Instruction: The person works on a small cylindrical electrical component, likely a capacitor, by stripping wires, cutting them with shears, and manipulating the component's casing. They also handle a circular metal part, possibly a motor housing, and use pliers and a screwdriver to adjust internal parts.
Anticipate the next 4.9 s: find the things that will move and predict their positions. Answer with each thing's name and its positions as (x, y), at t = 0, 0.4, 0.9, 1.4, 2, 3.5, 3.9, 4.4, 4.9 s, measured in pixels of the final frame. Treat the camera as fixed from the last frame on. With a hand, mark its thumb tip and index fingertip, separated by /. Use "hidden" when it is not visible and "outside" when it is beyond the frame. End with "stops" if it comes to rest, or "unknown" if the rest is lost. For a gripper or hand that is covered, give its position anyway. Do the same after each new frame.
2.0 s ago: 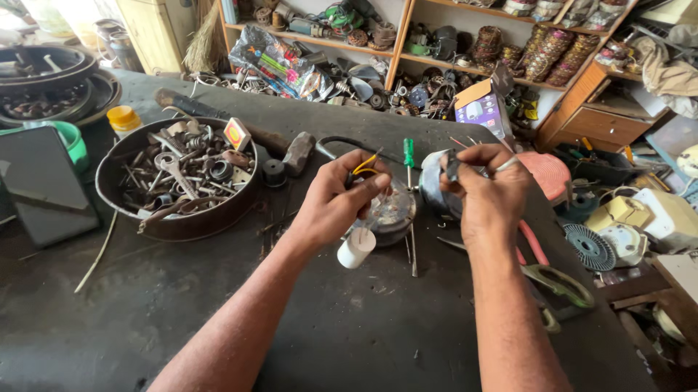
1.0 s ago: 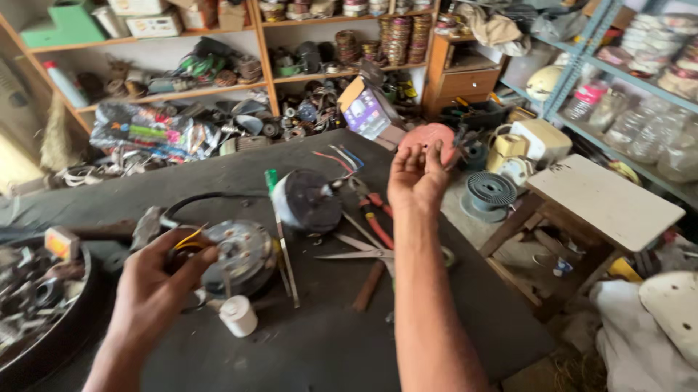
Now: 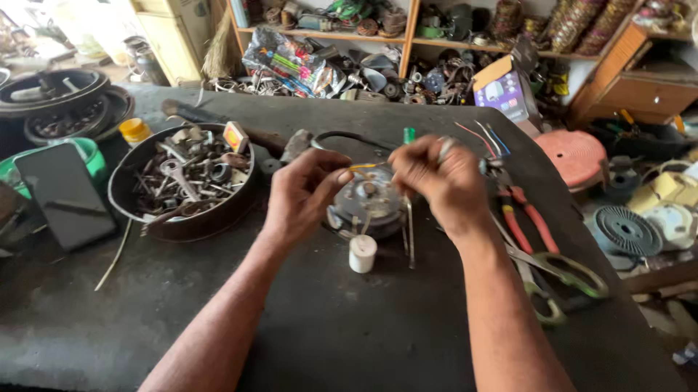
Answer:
white cylindrical capacitor with leads: (362, 254) (346, 253) (342, 255) (348, 255) (367, 253) (362, 272) (365, 271) (367, 280) (368, 301)
yellow and black motor wires: (360, 168) (360, 167) (356, 167) (357, 164) (361, 161) (333, 212) (339, 219) (337, 222) (301, 169)
left hand: (347, 178)/(341, 163) (342, 171)/(338, 165) (339, 171)/(336, 165) (335, 170)/(331, 158) (336, 168)/(329, 162) (325, 149)/(329, 181) (332, 151)/(319, 190) (334, 161)/(325, 197) (281, 137)/(296, 164)
right hand: (402, 160)/(398, 167) (378, 176)/(375, 189) (370, 174)/(376, 191) (373, 180)/(376, 177) (391, 190)/(391, 189) (351, 245)/(354, 248) (353, 254)/(358, 258) (357, 267)/(361, 272) (368, 231)/(365, 232)

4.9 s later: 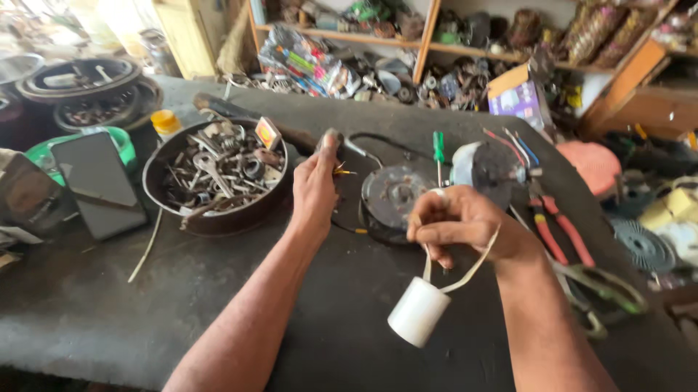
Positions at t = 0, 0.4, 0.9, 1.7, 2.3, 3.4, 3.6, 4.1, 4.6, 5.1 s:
white cylindrical capacitor with leads: (418, 313) (391, 256) (381, 253) (378, 252) (379, 253) (380, 248) (400, 264) (413, 283) (420, 287) (418, 292)
green-handled shears: (567, 278) (567, 278) (567, 278) (567, 278) (567, 278) (567, 278) (557, 270) (583, 311) (529, 350) (584, 365)
yellow and black motor wires: (341, 174) (371, 153) (357, 159) (337, 168) hidden (332, 194) stops
left hand: (327, 142)/(339, 169) (363, 144)/(364, 152) (396, 163)/(389, 162) (319, 135)/(322, 140) (404, 198)/(395, 161) (418, 199)/(419, 197) (433, 215)/(440, 212) (445, 237)/(456, 229) (462, 251)/(470, 247) (468, 261)/(477, 253)
right hand: (419, 241)/(415, 242) (406, 216)/(405, 208) (416, 186)/(419, 169) (398, 197)/(402, 161) (406, 194)/(406, 184) (581, 230)/(581, 223) (573, 302)/(591, 266) (603, 333)/(611, 323) (501, 384)/(547, 372) (546, 363)/(563, 372)

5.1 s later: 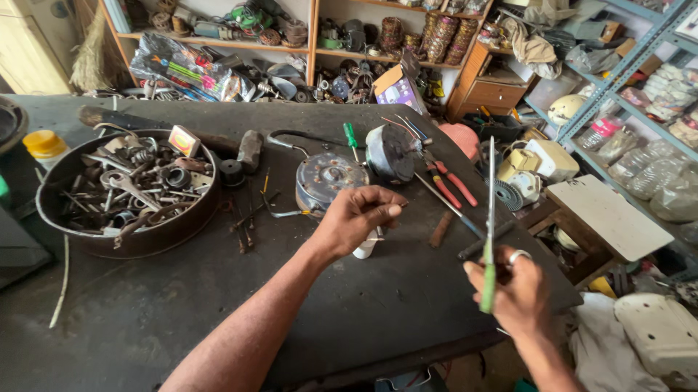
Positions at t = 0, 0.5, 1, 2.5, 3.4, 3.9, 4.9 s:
white cylindrical capacitor with leads: (365, 246) (368, 244) (367, 244) (368, 246) (370, 249) (370, 245) (333, 227)
green-handled shears: (489, 245) (435, 248) (438, 246) (437, 246) (450, 248) (475, 234) (478, 178)
left hand: (398, 209)/(403, 202) (399, 212)/(400, 212) (398, 211)/(396, 212) (395, 215)/(395, 215) (399, 219)/(404, 215) (400, 215)/(406, 208) (355, 169)/(360, 171)
right hand: (465, 268)/(476, 272) (430, 283)/(453, 273) (445, 283)/(455, 260) (442, 282)/(453, 260) (451, 289)/(472, 279) (467, 269)/(488, 266) (369, 163)/(364, 164)

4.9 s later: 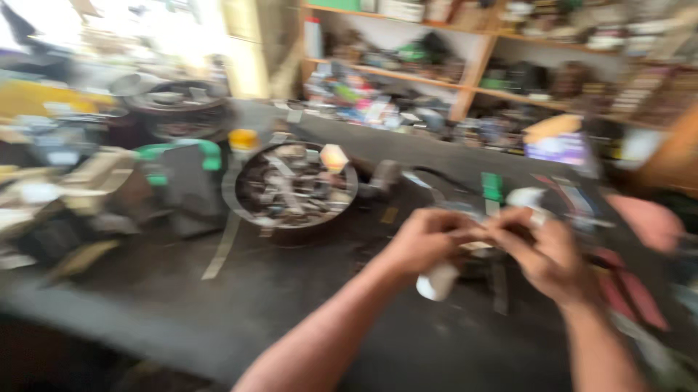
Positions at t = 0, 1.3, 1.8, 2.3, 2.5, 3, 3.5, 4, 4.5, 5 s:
white cylindrical capacitor with leads: (436, 282) (440, 293) (441, 285) (442, 278) (465, 291) (459, 283) (465, 288) (474, 280) (491, 297) (471, 299)
left hand: (478, 230)/(482, 233) (481, 242)/(477, 243) (499, 270)/(479, 239) (479, 229)/(478, 225) (494, 246)/(494, 245) (482, 240)/(483, 245) (489, 244)/(491, 249) (493, 248)/(496, 250) (499, 265)/(485, 259) (496, 266)/(487, 260)
right hand: (496, 229)/(490, 227) (489, 238)/(489, 228) (484, 245)/(493, 229) (555, 206)/(554, 206) (579, 197)/(581, 194) (667, 222)/(682, 219) (544, 218)/(541, 209) (499, 242)/(498, 237) (500, 248)/(503, 247) (613, 287)/(620, 286)

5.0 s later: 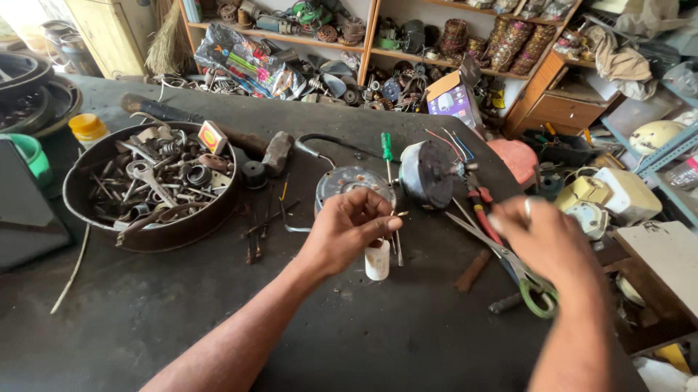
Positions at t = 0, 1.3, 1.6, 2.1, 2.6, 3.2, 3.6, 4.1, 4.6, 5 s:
white cylindrical capacitor with leads: (377, 260) (377, 273) (377, 280) (380, 281) (376, 273) (370, 288) (384, 287) (389, 283) (385, 277) (371, 272)
green-handled shears: (510, 259) (458, 290) (454, 287) (453, 287) (451, 291) (453, 286) (452, 294) (516, 283) (515, 262) (505, 244)
left hand: (396, 223)/(388, 219) (402, 223)/(414, 220) (409, 226)/(414, 231) (413, 229)/(417, 230) (401, 211)/(409, 214) (410, 230)/(410, 233) (405, 224)/(411, 223) (401, 223)/(418, 215) (402, 227)/(413, 210) (387, 212)/(385, 199)
right hand: (498, 221)/(504, 219) (448, 331)/(484, 317) (442, 323)/(473, 315) (443, 315)/(468, 321) (444, 320)/(469, 332) (447, 318)/(470, 325) (441, 323)/(460, 322) (502, 322)/(543, 319) (524, 297)/(543, 273) (417, 208)/(408, 188)

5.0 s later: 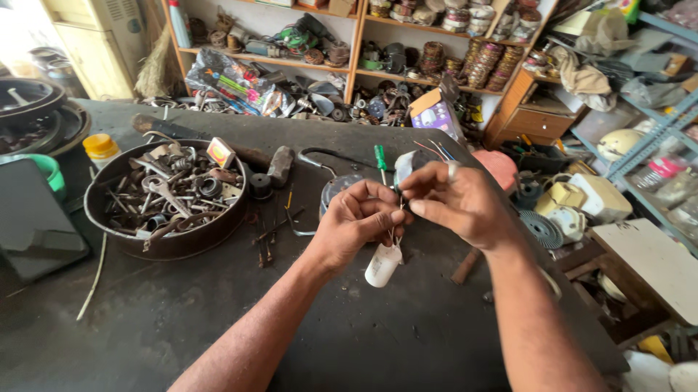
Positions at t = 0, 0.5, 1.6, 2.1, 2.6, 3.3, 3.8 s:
white cylindrical capacitor with leads: (383, 265) (373, 260) (351, 250) (230, 249) (222, 271) (371, 198) (376, 191)
left hand: (395, 211)/(392, 200) (393, 212)/(376, 197) (353, 205)/(350, 184) (233, 191)/(211, 174) (245, 253)/(178, 223) (362, 215)/(356, 181) (369, 208)/(362, 181)
right hand: (422, 205)/(412, 189) (410, 190)/(402, 193) (394, 186)/(392, 195) (397, 172)/(395, 189) (410, 169)/(408, 182) (388, 211)/(393, 184) (389, 204)/(388, 176)

